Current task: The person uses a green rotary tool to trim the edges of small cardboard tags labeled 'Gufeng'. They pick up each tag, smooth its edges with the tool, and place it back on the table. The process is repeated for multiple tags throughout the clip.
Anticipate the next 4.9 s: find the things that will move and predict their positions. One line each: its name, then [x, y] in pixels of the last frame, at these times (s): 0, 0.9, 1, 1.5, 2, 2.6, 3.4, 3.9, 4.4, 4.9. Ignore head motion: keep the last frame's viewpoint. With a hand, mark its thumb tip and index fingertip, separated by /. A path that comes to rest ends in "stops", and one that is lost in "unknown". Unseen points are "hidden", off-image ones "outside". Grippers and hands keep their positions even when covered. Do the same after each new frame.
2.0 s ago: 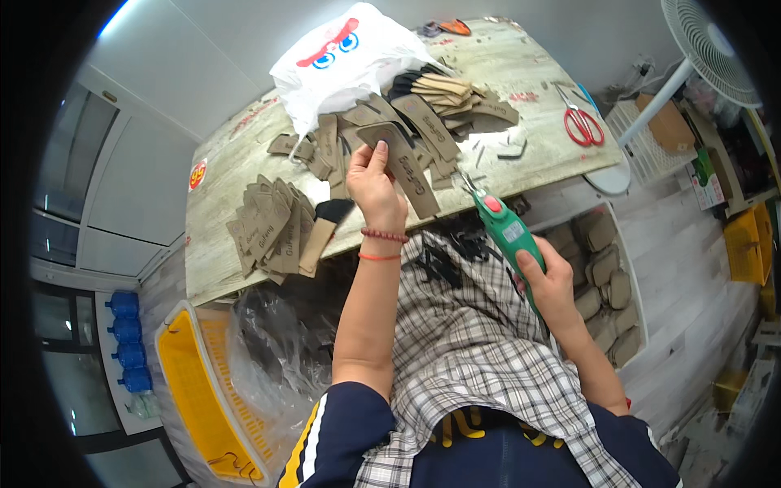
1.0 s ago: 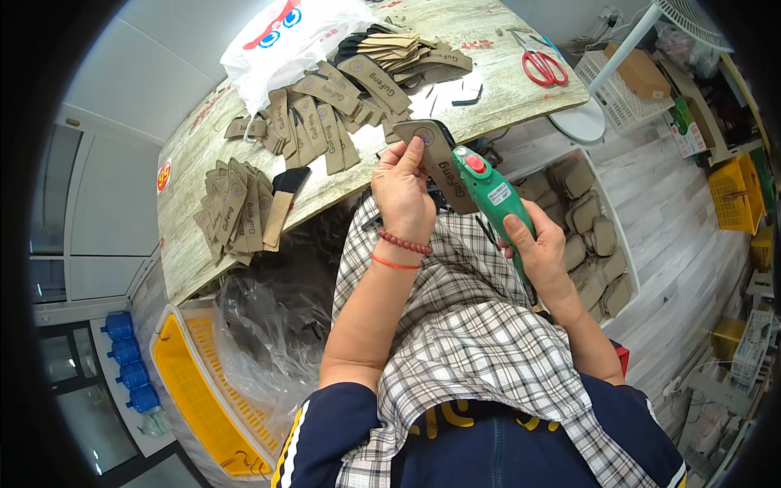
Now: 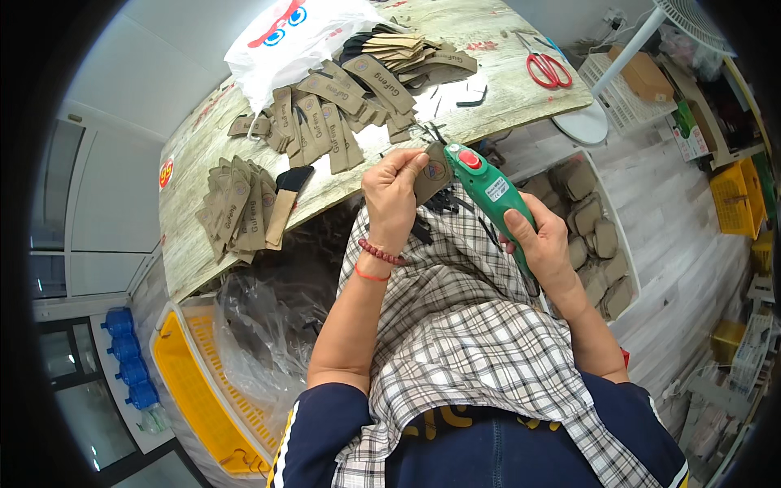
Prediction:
green electric trimming tool: [494, 195] [503, 196] [499, 193] [492, 189] [506, 202] [510, 200] [515, 194] [513, 204] [513, 221] [506, 221]
brown GuFeng tag: [427, 178] [264, 203] stops
brown GuFeng tag: [381, 83] [390, 79] [391, 78] [424, 147] [452, 160] [438, 169] [435, 170] [473, 166] [430, 141] [399, 137]
left hand: [421, 155]/[423, 153] [381, 68]/[363, 65] [378, 63]/[366, 62] [396, 113]/[393, 109] [423, 130]/[421, 129] [433, 141]/[432, 137] [433, 150]/[433, 148] [431, 170]/[434, 172] [433, 161]/[431, 157] [433, 159]/[428, 153]
right hand: [508, 212]/[500, 202] [514, 210]/[507, 204] [513, 206]/[506, 200] [504, 206]/[501, 196] [516, 221]/[510, 209] [524, 217]/[514, 209] [528, 211]/[519, 202] [524, 221]/[516, 213] [520, 240]/[516, 225] [515, 241]/[511, 226]

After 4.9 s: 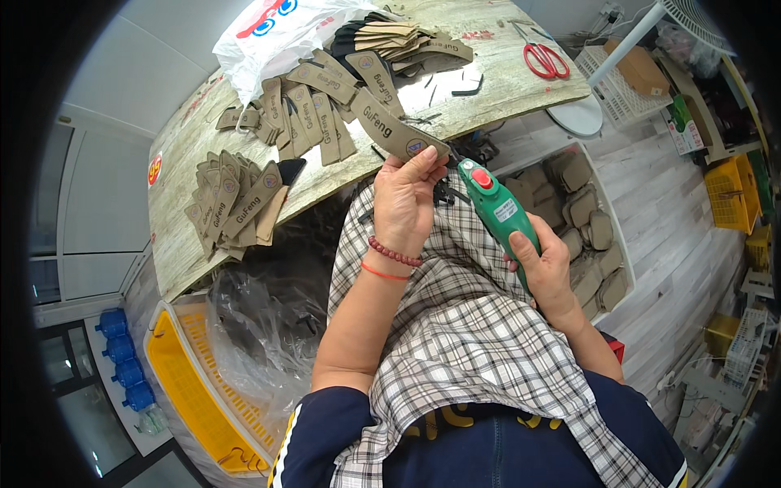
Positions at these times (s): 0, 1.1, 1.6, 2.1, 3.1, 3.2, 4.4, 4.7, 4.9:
green electric trimming tool: [503, 212] [495, 196] [497, 200] [484, 187] [493, 184] [493, 185] [494, 190] [487, 198] [488, 194]
brown GuFeng tag: [390, 127] [401, 138] [245, 204] [245, 204] [245, 204] [245, 204] [245, 204] [245, 204] [251, 194]
brown GuFeng tag: [322, 81] [322, 81] [322, 81] [326, 77] [434, 158] [432, 159] [302, 169] [217, 188] hidden
left hand: [427, 150]/[421, 143] [435, 175]/[431, 162] [292, 105]/[290, 109] [306, 65]/[297, 69] [408, 130]/[411, 130] [409, 132]/[412, 131] [306, 147]/[313, 146] [238, 179]/[202, 163] [287, 202]/[241, 174]
right hand: [513, 233]/[508, 218] [509, 216]/[502, 203] [507, 216]/[500, 207] [494, 203]/[490, 194] [505, 205]/[498, 192] [506, 205]/[499, 191] [507, 207]/[499, 195] [490, 223]/[491, 213] [491, 221]/[493, 209]

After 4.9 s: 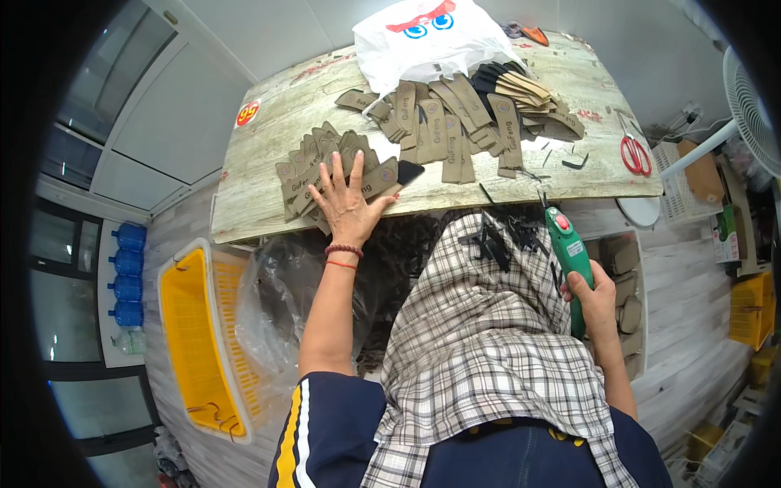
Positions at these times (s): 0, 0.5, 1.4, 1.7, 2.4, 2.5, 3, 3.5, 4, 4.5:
green electric trimming tool: [571, 253] [563, 261] [562, 267] [559, 217] [573, 241] [576, 246] [582, 272] [574, 273] [572, 258] [571, 238]
brown GuFeng tag: [379, 177] [308, 145] hidden hidden hidden hidden hidden hidden hidden hidden
brown GuFeng tag: [469, 100] [469, 100] [462, 96] [470, 136] [542, 196] [547, 204] [547, 241] [540, 239] [371, 172] [361, 173]
pile of brown GuFeng tags: [332, 176] [275, 159] [283, 157] stops
left hand: [391, 198]/[361, 154] [325, 155]/[294, 128] [453, 84]/[442, 82] [453, 108]/[453, 111] [516, 165]/[518, 167] [521, 172]/[523, 174] [530, 204]/[536, 203] [526, 218]/[528, 216] [369, 159]/[357, 150] [504, 108]/[495, 108]
right hand: [569, 274]/[569, 266] [562, 280]/[564, 275] [564, 282]/[567, 273] [563, 230]/[567, 213] [577, 257]/[576, 239] [580, 262]/[577, 244] [588, 290]/[584, 268] [580, 289]/[577, 268] [577, 269]/[575, 256] [576, 248]/[575, 239]

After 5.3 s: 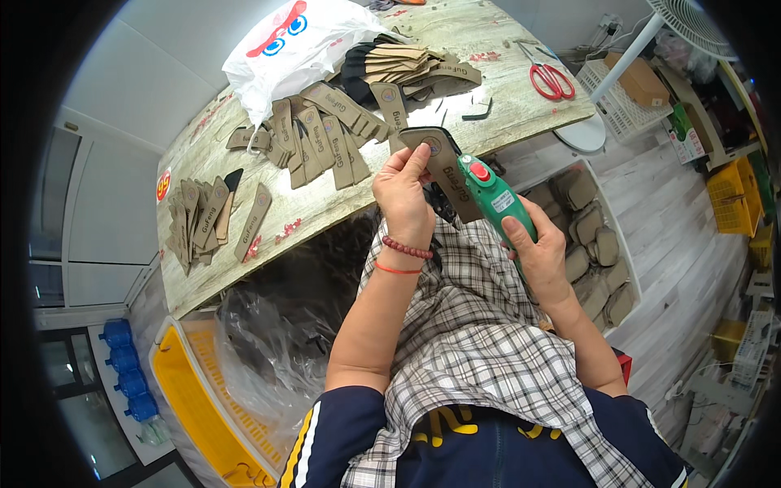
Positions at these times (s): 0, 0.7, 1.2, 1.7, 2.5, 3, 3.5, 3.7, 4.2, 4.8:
green electric trimming tool: [499, 203] [498, 211] [498, 205] [472, 214] [459, 224] [494, 210] [495, 192] [493, 190] [499, 199] [499, 201]
brown GuFeng tag: [448, 173] [424, 172] [427, 183] [351, 197] [367, 212] [255, 210] stops
brown GuFeng tag: [392, 111] [392, 111] [392, 111] [392, 111] [392, 111] [392, 111] [401, 115] [418, 129] [449, 161] [433, 163]
left hand: [422, 147]/[423, 146] [417, 151]/[421, 147] [428, 165]/[434, 164] [354, 180]/[356, 182] [383, 196]/[376, 203] [347, 125]/[338, 128] [389, 92]/[388, 96] [395, 107]/[397, 110] [425, 137]/[425, 138] [422, 144]/[425, 141]
right hand: [505, 218]/[507, 199] [506, 225]/[505, 207] [506, 220]/[502, 201] [480, 226]/[478, 210] [471, 241]/[469, 218] [502, 221]/[501, 209] [501, 201]/[502, 192] [499, 203]/[501, 189] [504, 212]/[505, 197] [508, 216]/[506, 199]

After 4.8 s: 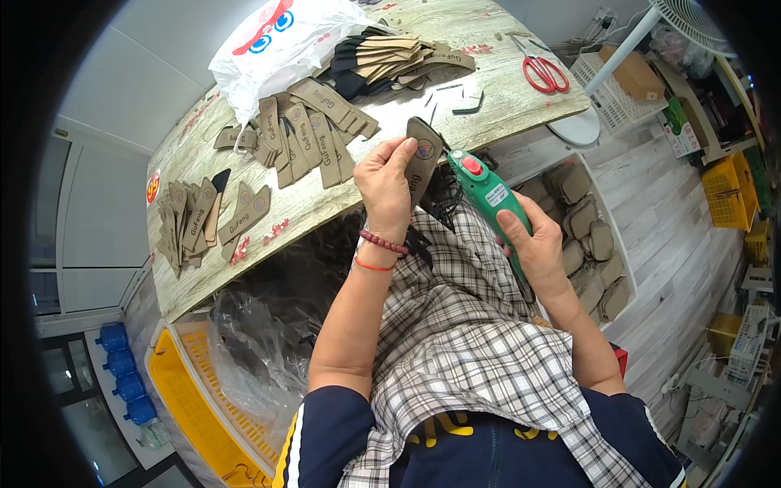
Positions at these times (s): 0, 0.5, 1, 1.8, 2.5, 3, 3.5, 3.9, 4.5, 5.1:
green electric trimming tool: [492, 198] [491, 190] [492, 200] [467, 168] [488, 192] [487, 194] [486, 195] [483, 201] [478, 197] [493, 195]
brown GuFeng tag: [421, 161] [421, 172] [231, 224] [231, 224] [231, 224] [231, 224] [231, 224] [231, 224] hidden hidden
brown GuFeng tag: [322, 101] [322, 101] [322, 101] [363, 116] [433, 167] [406, 159] [414, 175] [286, 193] [243, 219] [243, 219]
brown GuFeng tag: hidden hidden hidden hidden [323, 108] [323, 108] [323, 108] [323, 108] [330, 108] [429, 143]
left hand: [411, 140]/[415, 137] [422, 155]/[422, 151] [278, 146]/[266, 140] [328, 90]/[333, 89] [410, 140]/[414, 141] [394, 135]/[404, 133] [414, 155]/[418, 156] [287, 178]/[289, 175] [320, 88]/[310, 89] [401, 119]/[402, 122]
right hand: [501, 213]/[498, 196] [499, 205]/[495, 187] [501, 210]/[499, 197] [474, 184]/[479, 162] [494, 209]/[494, 186] unknown

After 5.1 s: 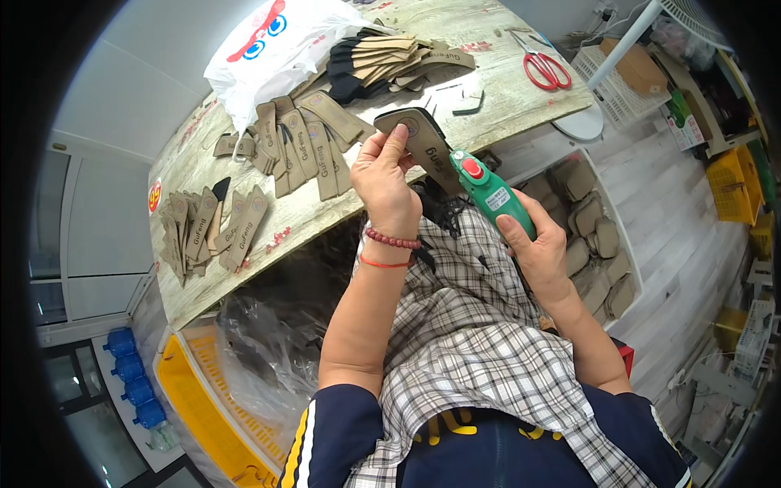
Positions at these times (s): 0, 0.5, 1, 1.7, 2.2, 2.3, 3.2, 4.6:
brown GuFeng tag: [427, 149] [445, 178] [416, 168] [280, 188] [248, 226] stops
brown GuFeng tag: [332, 115] [332, 115] [332, 115] [332, 115] [332, 115] [330, 113] [441, 167] [416, 193]
left hand: [398, 125]/[400, 128] [424, 147]/[426, 149] [409, 143]/[413, 142] [276, 168]/[283, 166] [327, 111]/[301, 104] [314, 104]/[297, 99] [413, 139]/[417, 138] [425, 171]/[425, 167]
right hand: [500, 219]/[505, 195] [510, 221]/[508, 197] [505, 227]/[501, 204] [504, 215]/[501, 196] [494, 216]/[495, 199] [489, 215]/[489, 197] [508, 224]/[509, 200] [506, 224]/[501, 202]

